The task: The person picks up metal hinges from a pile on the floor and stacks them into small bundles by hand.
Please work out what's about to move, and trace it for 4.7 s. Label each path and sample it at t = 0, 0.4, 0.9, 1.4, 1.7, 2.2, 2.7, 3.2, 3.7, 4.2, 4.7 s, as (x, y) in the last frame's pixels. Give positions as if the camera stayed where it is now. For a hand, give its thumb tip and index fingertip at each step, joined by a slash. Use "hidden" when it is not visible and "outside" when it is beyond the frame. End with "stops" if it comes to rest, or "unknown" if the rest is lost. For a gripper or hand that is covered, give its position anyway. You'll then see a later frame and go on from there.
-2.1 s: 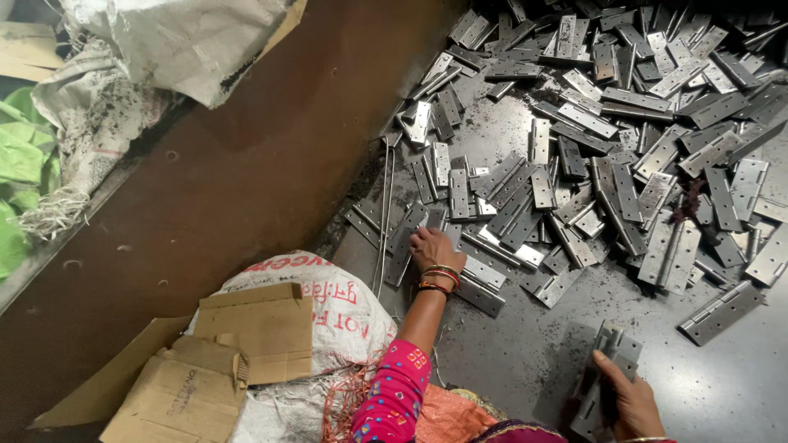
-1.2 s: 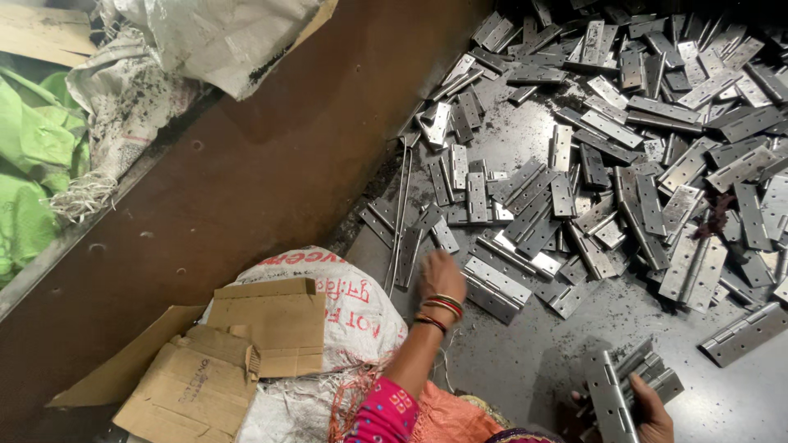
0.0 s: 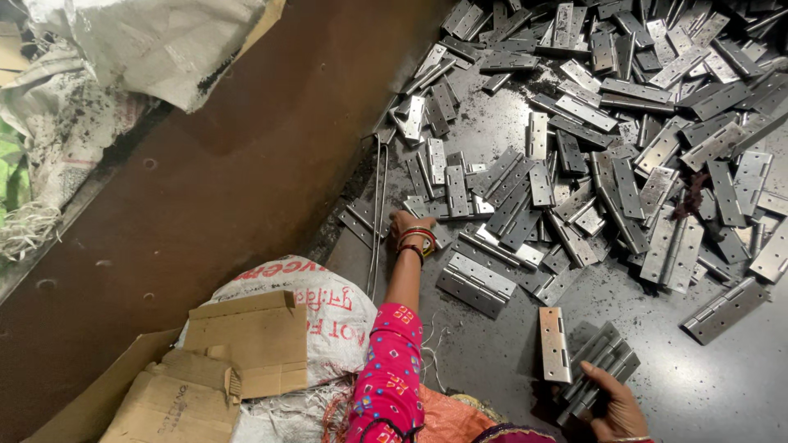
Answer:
bundle of steel hinges: (593, 367) (590, 364) (598, 376) (599, 376) (604, 376) (576, 366) (728, 370) (687, 393) outside outside outside
open steel hinge: (475, 284) (475, 284) (490, 303) (488, 309) (489, 305) (531, 340) hidden hidden hidden hidden hidden
dark folded steel hinge: (404, 234) (463, 258) hidden hidden hidden hidden hidden hidden hidden hidden hidden
left hand: (439, 215)/(407, 215) (455, 273)/(456, 253) (469, 314)/(481, 280) (469, 325)/(485, 293) (474, 328)/(485, 284) (559, 360)/(529, 320) (688, 396)/(681, 316) (667, 394)/(666, 360) (781, 429)/outside (758, 415)/(775, 382) outside
right hand: (587, 364)/(584, 359) (582, 359)/(581, 355) (592, 369)/(589, 363) (594, 369)/(587, 365) (597, 370)/(593, 364) (586, 368)/(580, 371) (716, 415)/(748, 377) (671, 420)/(693, 378) (752, 442)/outside (756, 436)/outside outside

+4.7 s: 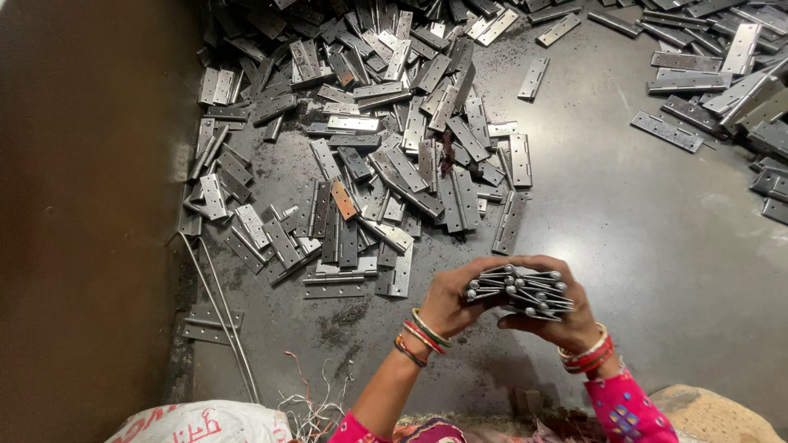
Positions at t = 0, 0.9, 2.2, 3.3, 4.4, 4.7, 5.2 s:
bundle of steel hinges: (517, 293) (508, 291) (511, 317) hidden hidden hidden hidden
long steel hinge: (335, 287) (335, 287) (335, 287) (335, 287) (358, 293) (358, 298) (365, 300)
left hand: (497, 305)/(499, 262) (487, 307)/(494, 260) (531, 314)/(505, 286) (464, 357)/(460, 333) (345, 304)/(335, 283) (342, 313)/(328, 299) (349, 329)/(336, 314)
right hand: (507, 327)/(527, 267) (501, 309)/(509, 267) (529, 298)/(505, 292) (498, 320)/(502, 303) (459, 329)/(463, 310) (452, 331)/(456, 312) (451, 332)/(455, 312)

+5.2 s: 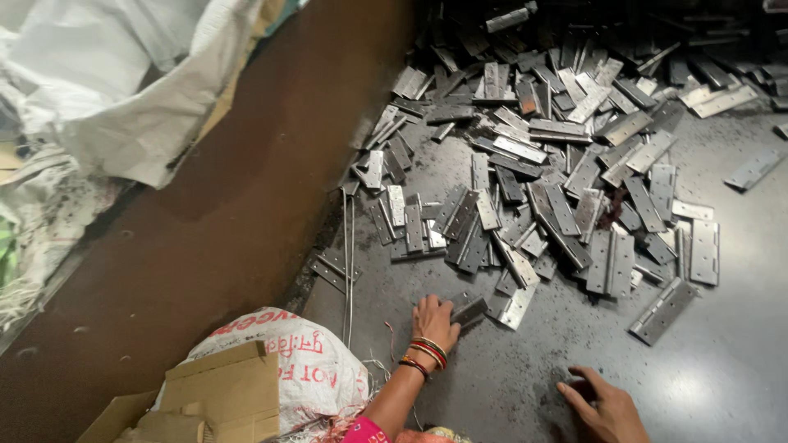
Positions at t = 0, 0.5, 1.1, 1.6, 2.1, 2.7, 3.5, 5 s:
bundle of steel hinges: hidden hidden hidden hidden hidden (588, 316) (592, 325) (572, 333)
long steel hinge: (468, 314) (472, 320) (518, 354) (527, 334) (610, 381) hidden hidden hidden
dark brownish hinge: (461, 214) (461, 214) (461, 214) (461, 214) (461, 214) (460, 172) (467, 195) hidden
left hand: (461, 326)/(454, 306) (457, 326)/(455, 314) (519, 354)/(517, 343) (539, 353)/(535, 336) (466, 220)/(442, 220) (464, 154)/(452, 152) (481, 183)/(457, 169) (555, 343)/(560, 316)
right hand: (560, 385)/(571, 368) (554, 373)/(567, 356) (612, 377)/(622, 359) (661, 358)/(634, 359) (601, 346)/(588, 346) (567, 292)/(560, 301) (573, 303)/(569, 309) (605, 332)/(584, 327)

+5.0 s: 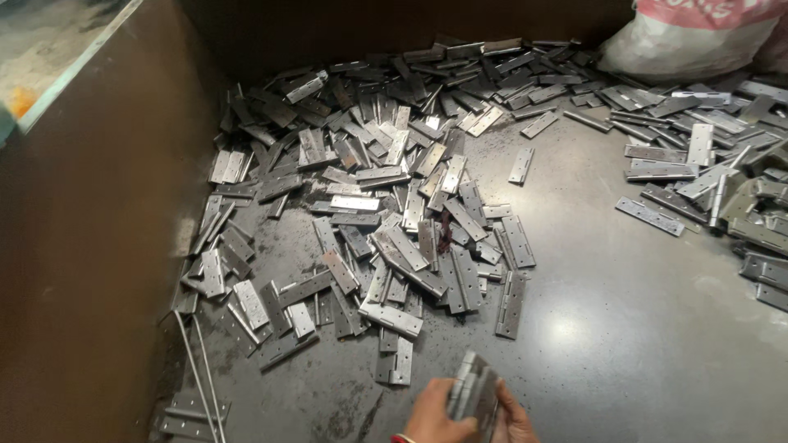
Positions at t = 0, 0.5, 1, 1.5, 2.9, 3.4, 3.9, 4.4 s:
bundle of steel hinges: (474, 396) (510, 405) (491, 415) (501, 399) (516, 384) (515, 391) (512, 391) (499, 416)
shiny folded steel hinge: (392, 319) (392, 319) (399, 312) (393, 367) hidden hidden hidden hidden
folded steel hinge: hidden hidden hidden hidden (397, 277) (403, 278) (410, 336) (409, 342)
grey steel hinge: hidden hidden hidden hidden (429, 338) (429, 338) (431, 386) (432, 412)
left hand: (464, 420)/(458, 385) (411, 359)/(377, 348) (412, 314)/(369, 321) (407, 371)/(402, 366) (396, 293)/(384, 290) (408, 305)/(383, 292) (411, 348)/(388, 331) (424, 357)/(382, 340)
right hand: (498, 380)/(481, 380) (513, 371)/(494, 368) (490, 381)/(477, 382) (496, 378)/(483, 384) (517, 359)/(503, 358) (513, 365)/(500, 367) (512, 364)/(490, 370) (494, 386)/(477, 391)

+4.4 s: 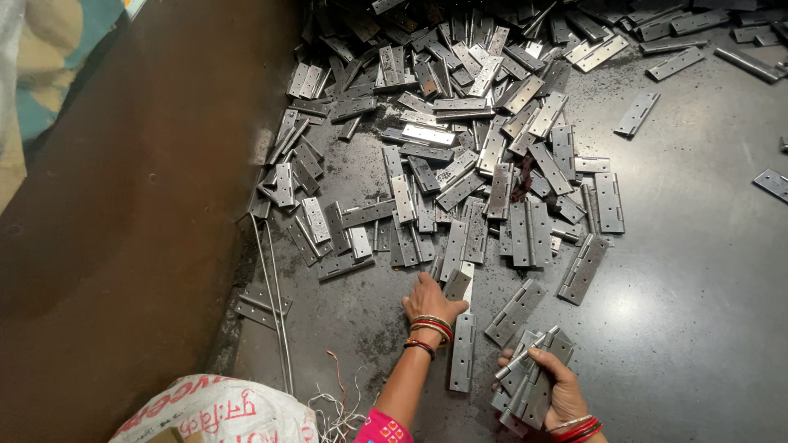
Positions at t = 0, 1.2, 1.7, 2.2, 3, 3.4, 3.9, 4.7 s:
bundle of steel hinges: (532, 378) (552, 373) (571, 368) (547, 376) (551, 375) (560, 391) (577, 382) (625, 405)
left hand: (466, 306)/(428, 281) (533, 384)/(545, 337) (537, 384)/(552, 342) (519, 380)/(538, 354) (525, 394)/(535, 358) (543, 404)/(545, 349) (557, 399)/(568, 360) (596, 415)/(611, 360)
right hand: (533, 349)/(514, 349) (527, 404)/(554, 329) (545, 393)/(556, 359) (531, 401)/(541, 353) (536, 401)/(548, 350) (540, 427)/(562, 351) (553, 407)/(574, 352) (599, 426)/(619, 370)

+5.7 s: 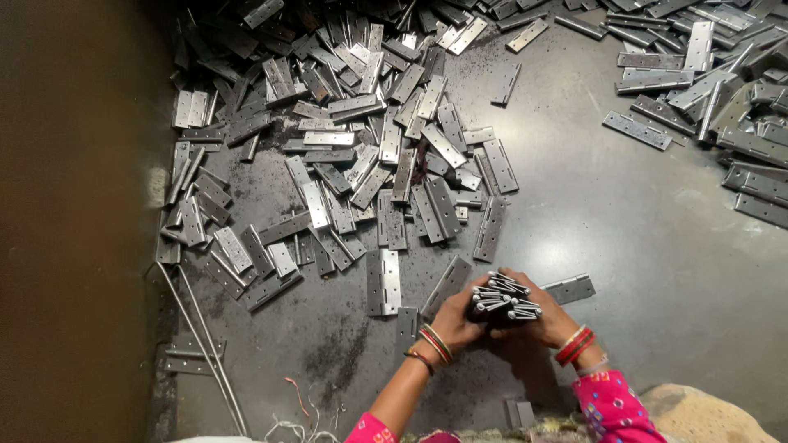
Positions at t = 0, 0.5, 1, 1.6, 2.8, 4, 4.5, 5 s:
bundle of steel hinges: (505, 299) (513, 279) (504, 280) (733, 161) hidden hidden hidden hidden
grey folded steel hinge: (566, 290) (566, 290) (566, 290) (566, 290) (540, 300) (532, 294) (531, 282) (545, 286)
left hand: (485, 317)/(484, 266) (493, 297)/(492, 252) (489, 299)/(488, 262) (516, 316)/(501, 272) (454, 326)/(442, 305) unknown
right hand: (494, 329)/(502, 266) (504, 301)/(512, 254) (491, 302)/(494, 282) outside/(758, 150) (531, 308)/(548, 285) (524, 306)/(548, 279) (541, 296)/(549, 272) (552, 288)/(546, 293)

